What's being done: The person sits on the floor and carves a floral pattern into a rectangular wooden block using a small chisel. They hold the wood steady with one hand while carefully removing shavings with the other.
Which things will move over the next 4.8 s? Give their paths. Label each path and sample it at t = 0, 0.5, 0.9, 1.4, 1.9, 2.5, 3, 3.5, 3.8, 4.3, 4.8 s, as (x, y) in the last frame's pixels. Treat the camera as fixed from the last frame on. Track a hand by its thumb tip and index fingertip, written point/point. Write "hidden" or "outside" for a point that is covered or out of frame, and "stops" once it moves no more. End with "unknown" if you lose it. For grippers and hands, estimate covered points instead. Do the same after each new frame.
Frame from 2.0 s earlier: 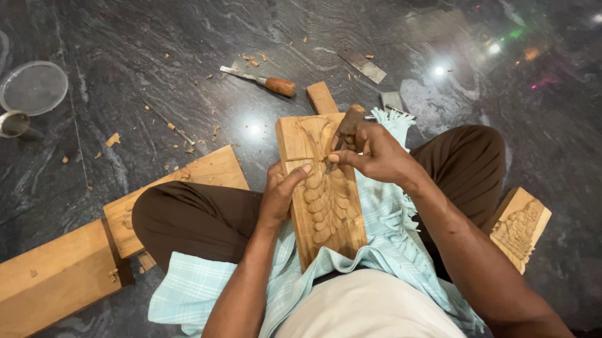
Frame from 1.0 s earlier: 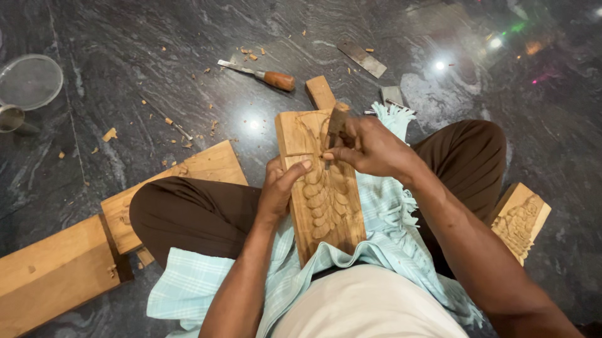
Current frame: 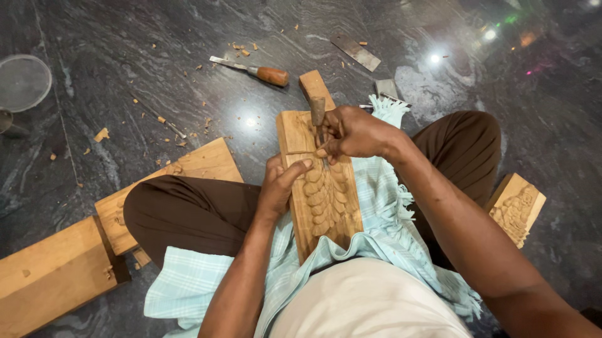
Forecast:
small chisel with brown wooden handle: (320, 127) (320, 129) (331, 131) (353, 127) (341, 127) (332, 131) (334, 129) (341, 134) (351, 138) (360, 135) (351, 136)
right hand: (320, 154)/(329, 149) (320, 153)/(331, 147) (330, 153)/(338, 146) (345, 154)/(365, 157) (331, 155)/(348, 149) (327, 156)/(334, 148) (328, 154)/(338, 152) (331, 158)/(337, 157) (341, 157)/(341, 160) (346, 155)/(347, 155) (336, 162)/(341, 159)

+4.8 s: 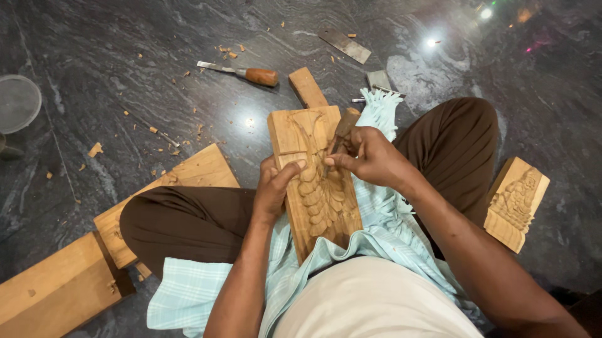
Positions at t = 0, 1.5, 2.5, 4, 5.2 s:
small chisel with brown wooden handle: (340, 134) (353, 146) (372, 153) (342, 127) (312, 151)
right hand: (327, 162)/(332, 159) (338, 165)/(340, 165) (351, 161)/(348, 165) (329, 153)/(331, 152) (320, 177)/(331, 176)

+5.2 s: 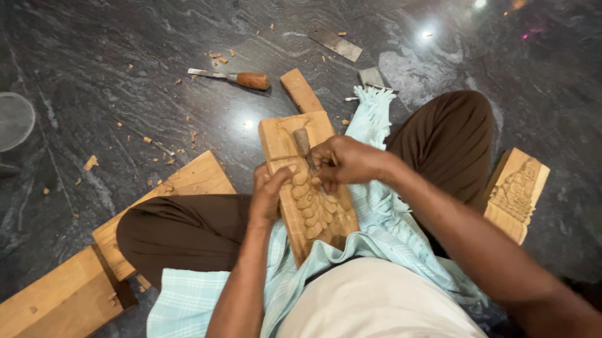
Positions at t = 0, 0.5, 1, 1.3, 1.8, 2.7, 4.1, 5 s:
wooden block with carved floral pattern: (309, 184) (310, 185) (308, 185) (308, 185) (310, 184) (310, 183) (282, 158) (279, 157)
small chisel with brown wooden handle: (307, 154) (327, 127) (317, 131) (330, 131) (321, 131) (341, 143) (381, 142) (344, 168)
left hand: (292, 167)/(298, 162) (294, 169)/(300, 160) (292, 169)/(298, 162) (291, 169)/(296, 161) (293, 169)/(299, 162) (292, 170)/(297, 161) (254, 156)/(256, 141) (224, 152)/(241, 133)
right hand: (316, 180)/(327, 178) (318, 154)/(319, 150) (311, 161)/(317, 158) (322, 155)/(322, 159) (315, 161)/(324, 156) (328, 166)/(328, 168) (365, 140)/(360, 137) (346, 169)/(345, 168)

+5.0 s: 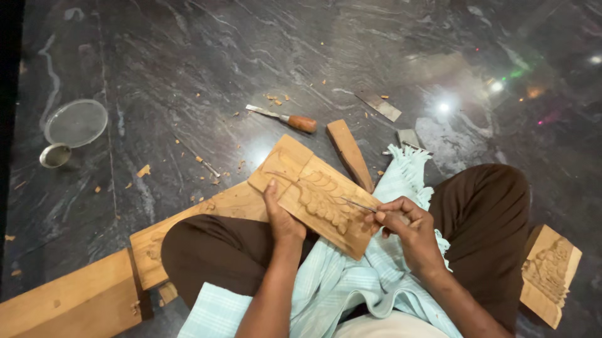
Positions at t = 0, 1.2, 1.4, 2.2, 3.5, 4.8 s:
wooden block with carved floral pattern: (316, 195) (295, 184) stops
small chisel with brown wooden handle: (378, 213) (337, 206) (335, 202) (324, 193) (340, 188) (338, 186)
left hand: (270, 183)/(283, 169) (249, 177)/(264, 166) (250, 178)/(264, 166) (256, 178)/(269, 166) (251, 177)/(264, 167) (245, 180)/(261, 166)
right hand: (381, 215)/(379, 213) (330, 210)/(327, 195) (331, 205)/(327, 191) (327, 196)/(316, 187) (336, 184)/(330, 175) (334, 191)/(333, 179)

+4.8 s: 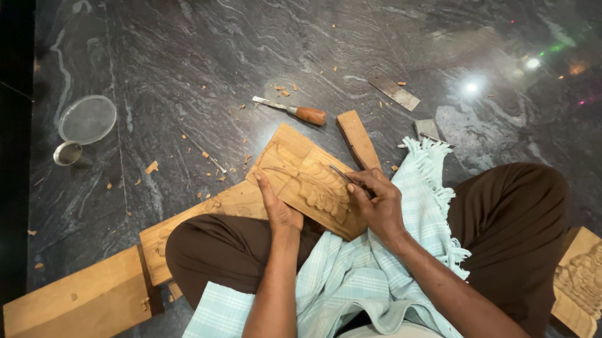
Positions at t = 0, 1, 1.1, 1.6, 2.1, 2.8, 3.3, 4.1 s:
wooden block with carved floral pattern: (309, 180) (308, 181) (308, 181) (308, 179) (310, 178) (359, 176) (307, 194) (309, 196)
small chisel with brown wooden handle: (356, 183) (363, 172) (362, 171) (365, 166) (398, 162) (450, 145) hidden hidden
left hand: (254, 177)/(273, 159) (254, 176)/(271, 159) (254, 176)/(270, 159) (255, 175)/(270, 158) (272, 172)/(277, 159) (372, 204)/(381, 168) (244, 175)/(259, 160) (291, 189)/(293, 178)
right hand: (350, 188)/(349, 175) (358, 175)/(358, 179) (357, 175)/(357, 178) (358, 176)/(362, 163) (387, 159)/(390, 163) (440, 150)/(438, 154) (373, 179)/(358, 193) (353, 214)/(350, 210)

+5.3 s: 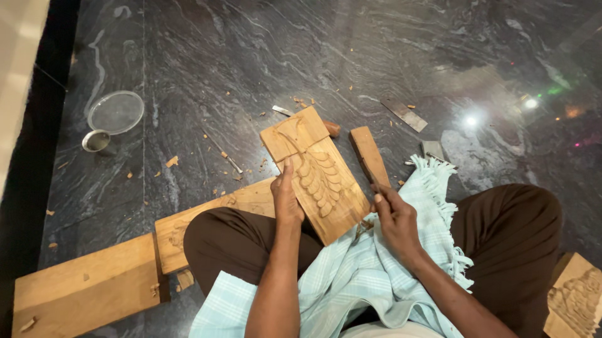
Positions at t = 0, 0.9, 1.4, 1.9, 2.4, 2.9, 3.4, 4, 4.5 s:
wooden block with carved floral pattern: (315, 175) (325, 184) (326, 183) (325, 184) (328, 185) (327, 183) stops
small chisel with brown wooden handle: (376, 188) (341, 202) (339, 203) (338, 202) (338, 202) (335, 207) (335, 205) (335, 205) (340, 203)
left hand: (288, 162)/(299, 159) (313, 164)/(315, 166) (314, 164)/(317, 166) (313, 164)/(317, 165) (316, 166)/(318, 171) (313, 165)/(318, 166) (314, 165)/(318, 164) (315, 166)/(319, 170) (310, 166)/(313, 166)
right hand: (377, 197)/(375, 186) (341, 209)/(334, 193) (342, 211)/(334, 193) (341, 212)/(334, 196) (338, 209)/(333, 196) (340, 218)/(331, 199) (340, 216)/(332, 199) (335, 214)/(330, 196) (345, 215)/(337, 198)

